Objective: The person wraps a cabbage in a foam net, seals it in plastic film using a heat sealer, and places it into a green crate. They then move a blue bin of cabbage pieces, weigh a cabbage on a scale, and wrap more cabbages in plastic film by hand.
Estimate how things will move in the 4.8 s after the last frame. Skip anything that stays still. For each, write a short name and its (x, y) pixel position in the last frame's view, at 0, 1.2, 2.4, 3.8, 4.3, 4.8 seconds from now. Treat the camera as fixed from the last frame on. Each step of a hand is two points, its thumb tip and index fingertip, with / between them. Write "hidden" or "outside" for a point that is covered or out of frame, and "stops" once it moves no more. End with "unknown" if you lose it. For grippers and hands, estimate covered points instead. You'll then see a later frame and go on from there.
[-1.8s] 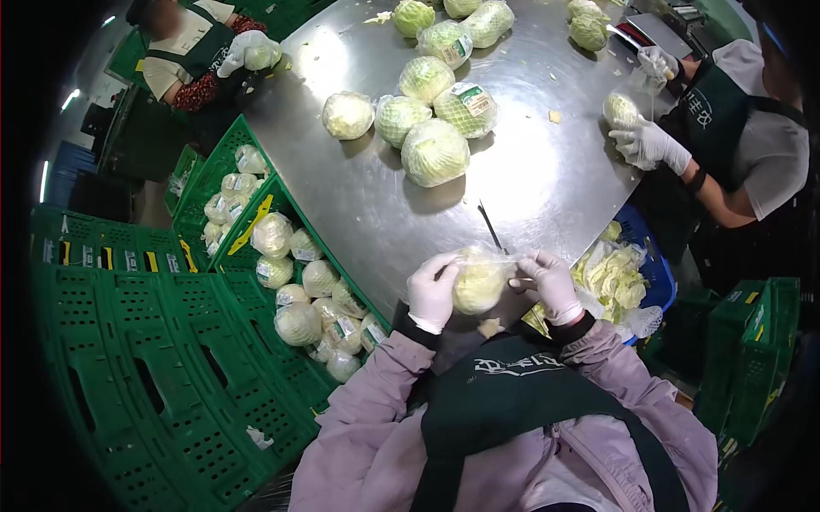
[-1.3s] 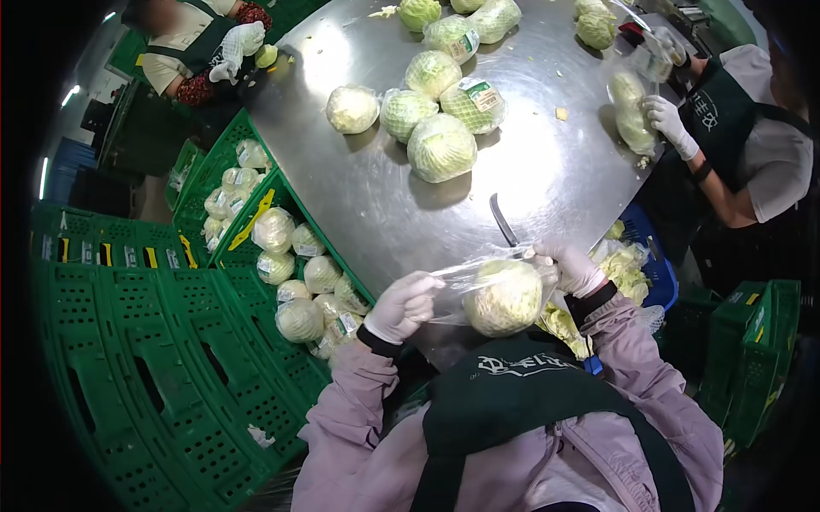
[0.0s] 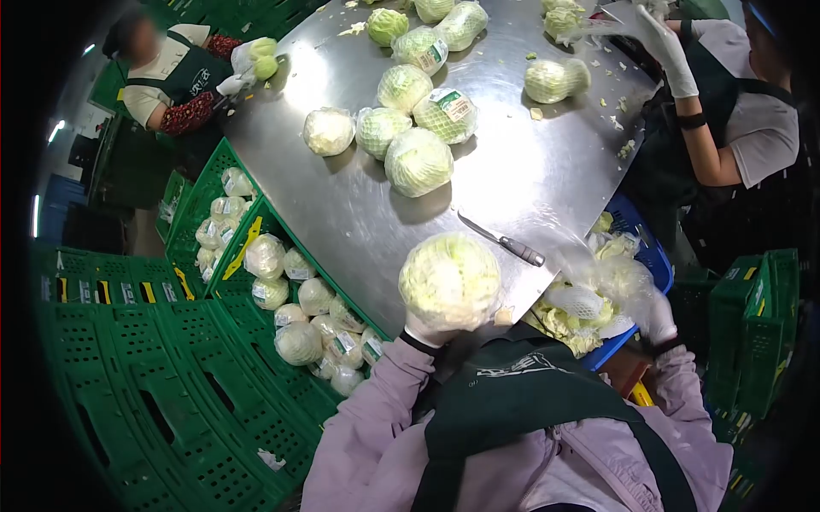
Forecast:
pale cabbage in foam net: (450, 282) (594, 162) (556, 104) (575, 117) stops
large cabbage in foam net: (418, 163) (418, 163) (418, 163) (456, 290) (459, 283) (455, 302)
clear plastic wrapper with label: hidden hidden hidden (444, 270) (453, 264) (479, 294)
left hand: (450, 284)/(466, 266) (521, 125)/(533, 129) (557, 138)/(528, 109) (467, 317)/(428, 287) (420, 279)/(419, 279) (391, 300)/(396, 303)
right hand: (641, 289)/(632, 281) (573, 181)/(571, 169) (587, 142)/(587, 139) (484, 310)/(487, 282) (486, 269)/(488, 273) (535, 269)/(521, 273)

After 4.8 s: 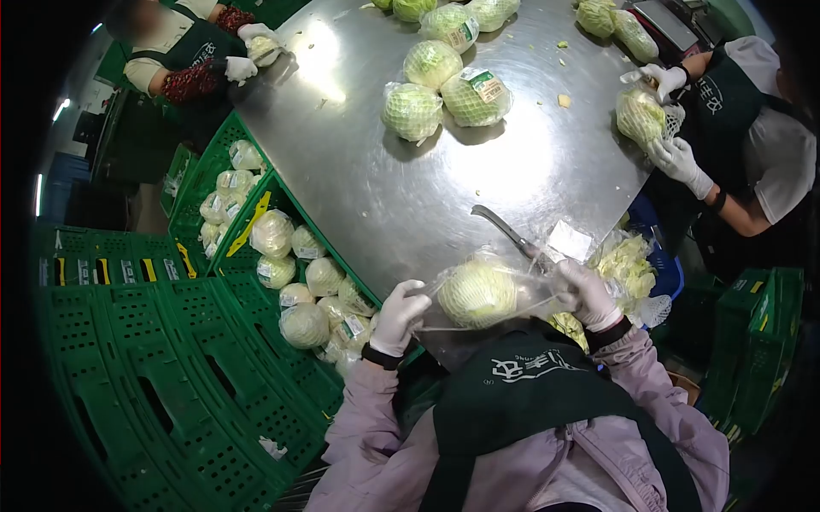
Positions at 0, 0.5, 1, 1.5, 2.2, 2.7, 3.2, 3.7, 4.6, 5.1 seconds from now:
large cabbage in foam net: (478, 293) (495, 311) (504, 315) (503, 315) (482, 324) (492, 339) (584, 339) (601, 361) (631, 361) (659, 293)
clear plastic wrapper with label: (506, 288) (498, 283) (495, 288) (501, 295) (488, 315) (639, 270) (648, 352) (552, 328) (626, 350) (694, 339)
left hand: (412, 288)/(417, 292) (488, 284)/(482, 279) (493, 292)/(492, 298) (492, 316)/(480, 314) (436, 308)/(428, 292) (456, 291)/(506, 291) (541, 277)/(579, 300) (544, 311)/(572, 312) (584, 300)/(592, 312) (581, 250)/(607, 260)
right hand: (564, 265)/(550, 268) (516, 287)/(521, 284) (519, 304)/(523, 293) (545, 292)/(548, 290) (497, 379)/(494, 387) (757, 266)/(754, 246) (757, 345)/(757, 336) (609, 356)/(603, 355) (712, 337)/(702, 348) (780, 368)/(782, 368)

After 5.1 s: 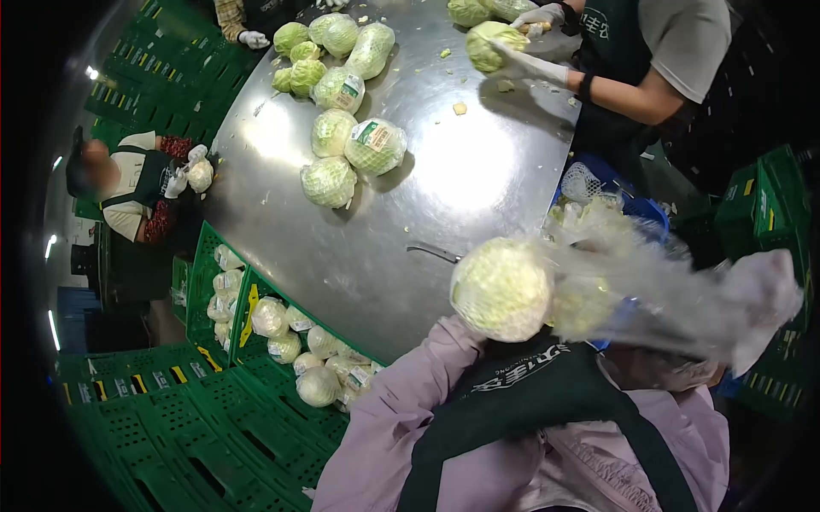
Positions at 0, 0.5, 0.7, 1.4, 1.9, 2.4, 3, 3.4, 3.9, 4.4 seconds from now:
large cabbage in foam net: (501, 289) (473, 190) (487, 173) (528, 75) stops
green cabbage in foam net: (375, 147) (375, 147) (375, 147) (377, 145) (401, 216) (417, 303) (422, 322) (419, 322) (438, 320) (427, 325)
clear plastic wrapper with label: (653, 294) (602, 256) (571, 286) (571, 286) hidden hidden hidden hidden hidden hidden
clear plastic wrapper with label: (373, 136) (373, 136) (373, 136) (376, 132) (392, 215) (407, 302) (402, 328) (432, 307) (424, 305) (408, 320)
left hand: (484, 254)/(524, 250) (448, 167)/(484, 157) (458, 144)/(495, 137) (390, 132)/(363, 115) (396, 229)/(358, 210) (416, 327)/(390, 313) (340, 330)/(339, 336) (367, 342)/(375, 334) (434, 370)/(421, 368) (395, 339)/(388, 348)
right hand: (775, 292)/(777, 291) (638, 276)/(643, 270) (593, 223)/(600, 205) (503, 124)/(522, 108) (402, 204)/(403, 185) (423, 311)/(421, 296) (445, 291)/(440, 290) (431, 270)/(429, 282) (429, 237)/(422, 253) (383, 345)/(387, 356)

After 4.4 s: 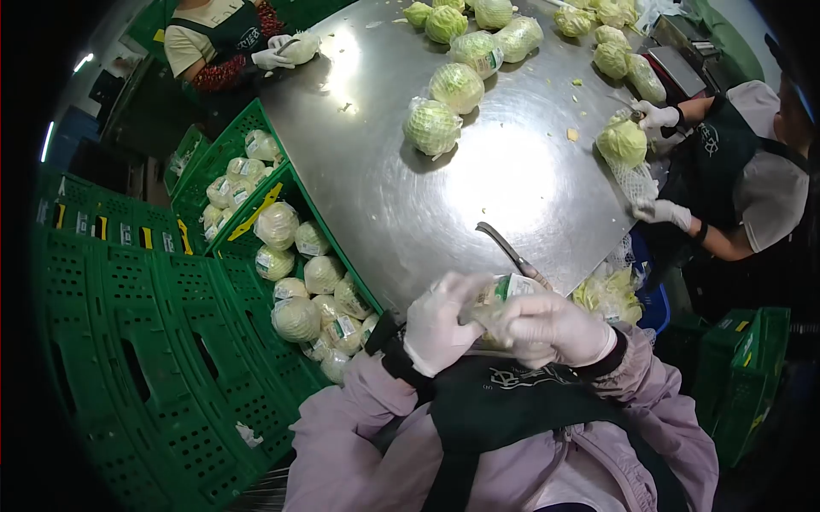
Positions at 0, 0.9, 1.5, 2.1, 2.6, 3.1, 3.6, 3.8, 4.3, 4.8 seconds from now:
green cabbage in foam net: (505, 307) (494, 294) (495, 312) (514, 333) (511, 341) (597, 194) (568, 150) stops
green cabbage in foam net: (432, 127) (432, 127) (432, 127) (432, 127) (432, 127) (432, 127) (438, 125) (428, 137) (452, 241) (486, 328)
clear plastic wrapper with label: (507, 294) (498, 333) (395, 305) (463, 310) (671, 288) (608, 307) hidden hidden hidden hidden
clear plastic wrapper with label: hidden hidden hidden hidden hidden hidden hidden (429, 125) (465, 221) (491, 318)
left hand: (478, 308)/(468, 314) (499, 275)/(498, 307) (332, 242)/(314, 216) (481, 286)/(517, 292) (502, 277)/(547, 294) (564, 154)/(593, 176) (464, 94)/(426, 75) (437, 113)/(409, 109) (441, 229)/(459, 216) (455, 295)/(463, 292)
right hand: (534, 308)/(527, 321) (491, 305)/(500, 265) (505, 314)/(499, 280) (525, 287)/(529, 297) (720, 326)/(719, 327) (613, 211)/(626, 178) (584, 142)/(583, 156) (583, 152)/(599, 150) (486, 243)/(492, 237) (521, 316)/(523, 318)

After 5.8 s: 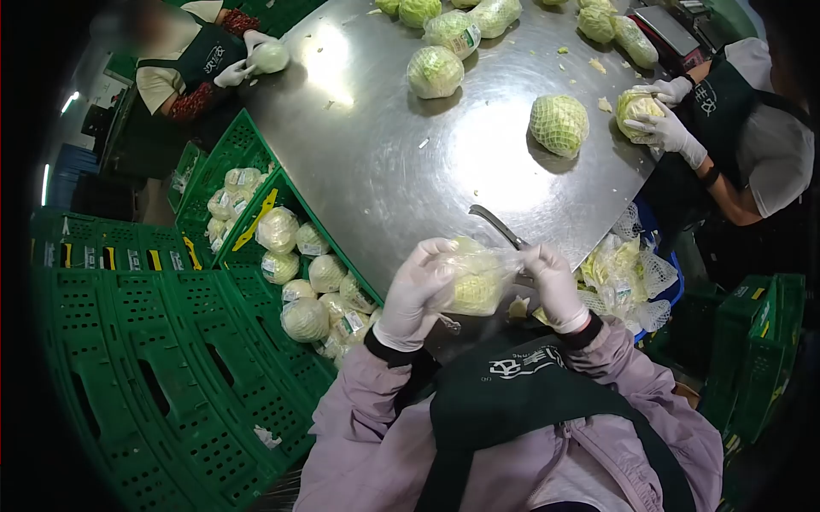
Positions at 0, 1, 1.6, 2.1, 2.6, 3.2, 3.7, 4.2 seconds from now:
green cabbage in foam net: (471, 278) (489, 298) (486, 280) (516, 301) (477, 302) (462, 264) (497, 146) (506, 118)
clear plastic wrapper with label: (484, 266) (464, 293) (484, 272) (423, 276) (484, 281) (640, 319) hidden hidden
left hand: (452, 268)/(455, 250) (439, 304)/(430, 285) (482, 321)/(477, 314) (335, 266)/(337, 261) (456, 290)/(462, 279) (422, 238)/(463, 230) (467, 130)/(493, 141) (438, 67)/(393, 60)
right hand: (528, 255)/(523, 263) (520, 267)/(518, 266) (513, 236)/(511, 230) (528, 237)/(521, 244) (491, 294)/(483, 314) (673, 331)/(684, 321) (528, 169)/(538, 151) (529, 143)/(527, 138)

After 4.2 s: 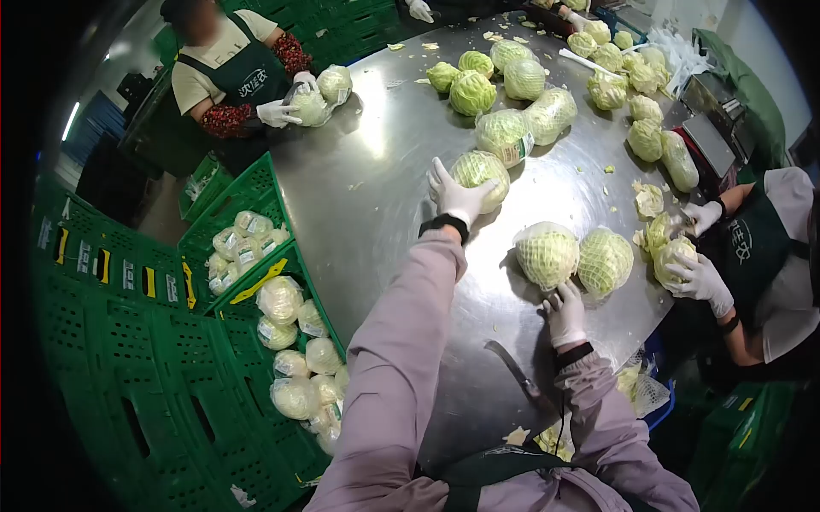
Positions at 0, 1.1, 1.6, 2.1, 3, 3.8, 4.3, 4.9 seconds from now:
round pale cabbage in foam net: (478, 180) (465, 417) (482, 432) (475, 449) (459, 439) (443, 414) (456, 429) (442, 410)
clear plastic wrapper with label: (478, 180) (470, 427) (481, 441) (488, 449) (512, 438) outside (556, 506) (589, 500)
left hand: (486, 183)/(439, 163) (448, 439)/(439, 412) (479, 473)/(476, 454) (451, 482)/(436, 482) (455, 496)/(440, 494) (442, 404)/(437, 384) (469, 438)/(468, 426) (422, 422)/(413, 386)
right hand: (561, 284)/(559, 275) (515, 400)/(511, 404) (507, 438)/(501, 443) (552, 430)/(544, 430) (585, 387)/(585, 394) outside outside unknown

